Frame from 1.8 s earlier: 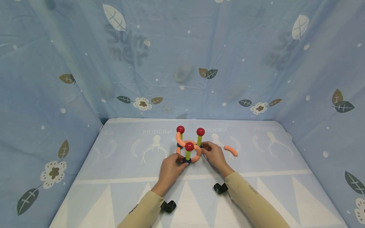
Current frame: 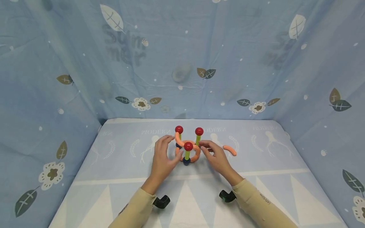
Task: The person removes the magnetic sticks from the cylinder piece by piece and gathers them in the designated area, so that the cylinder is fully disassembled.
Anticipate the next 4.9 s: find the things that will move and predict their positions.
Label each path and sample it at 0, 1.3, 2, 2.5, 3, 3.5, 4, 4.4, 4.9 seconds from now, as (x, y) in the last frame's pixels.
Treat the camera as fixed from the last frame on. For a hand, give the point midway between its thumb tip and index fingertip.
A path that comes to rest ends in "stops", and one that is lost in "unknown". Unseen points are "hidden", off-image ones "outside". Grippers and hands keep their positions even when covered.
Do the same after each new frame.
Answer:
curved orange magnetic stick: (197, 149) (196, 147) (197, 147) (208, 149) (228, 147) (241, 148) (241, 148) (241, 148) (243, 150)
left hand: (177, 144) (189, 147) stops
right hand: (198, 145) (191, 147) (192, 147) (203, 149) (224, 146) (236, 146) stops

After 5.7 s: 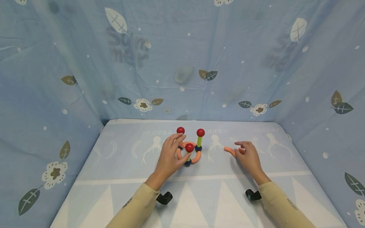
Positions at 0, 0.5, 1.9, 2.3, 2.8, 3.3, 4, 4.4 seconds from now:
left hand: (186, 145) (177, 145) (177, 153) (176, 150) (177, 147) (177, 145) (177, 146) (177, 148)
right hand: (234, 147) (225, 151) (201, 157) (197, 158) (189, 162) (187, 163) (190, 162) (193, 162)

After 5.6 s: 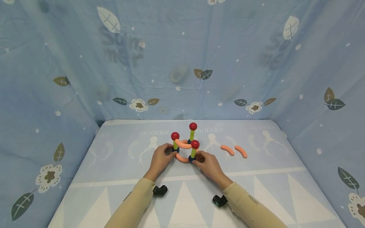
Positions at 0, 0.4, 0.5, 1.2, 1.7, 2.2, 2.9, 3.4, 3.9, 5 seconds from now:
curved orange magnetic stick: (182, 145) (186, 146) (187, 146) (190, 146) stops
left hand: (174, 150) (174, 153) (174, 153) (175, 157) (175, 159) (172, 153) (179, 145) (189, 146) (192, 148) (191, 150)
right hand: (192, 159) (194, 158) (194, 157) (196, 154) (196, 154) (199, 151) (201, 143) (198, 138) stops

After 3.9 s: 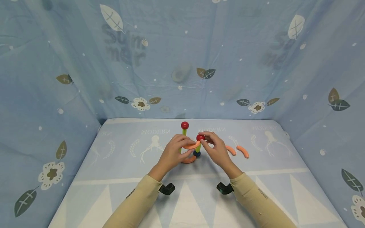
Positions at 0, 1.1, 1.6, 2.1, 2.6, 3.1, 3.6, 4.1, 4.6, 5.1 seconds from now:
curved orange magnetic stick: (193, 146) (192, 147) (190, 150) (186, 152) (182, 151) stops
left hand: (193, 148) (192, 149) (192, 150) (188, 152) (188, 147) (189, 143) (185, 142) (178, 144) (172, 147) (169, 149)
right hand: (198, 138) (197, 137) (198, 137) (197, 137) (197, 137) (197, 137) (199, 137) (199, 139) (189, 144) (182, 143)

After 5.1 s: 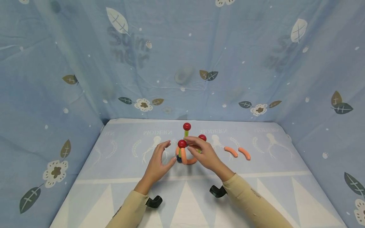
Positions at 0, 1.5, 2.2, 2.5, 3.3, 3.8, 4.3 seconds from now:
curved orange magnetic stick: (184, 156) (173, 151) (172, 150) (172, 149) (171, 149) (167, 147) (156, 149)
left hand: (171, 150) (170, 150) (170, 151) (170, 150) (172, 149) (167, 146) (157, 149)

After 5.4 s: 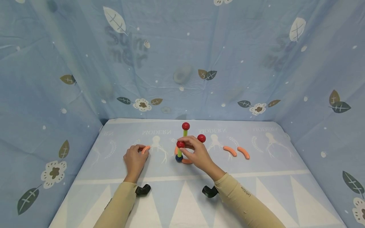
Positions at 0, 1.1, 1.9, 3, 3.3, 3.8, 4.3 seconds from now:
left hand: (144, 150) (145, 146) (164, 148) (179, 151) stops

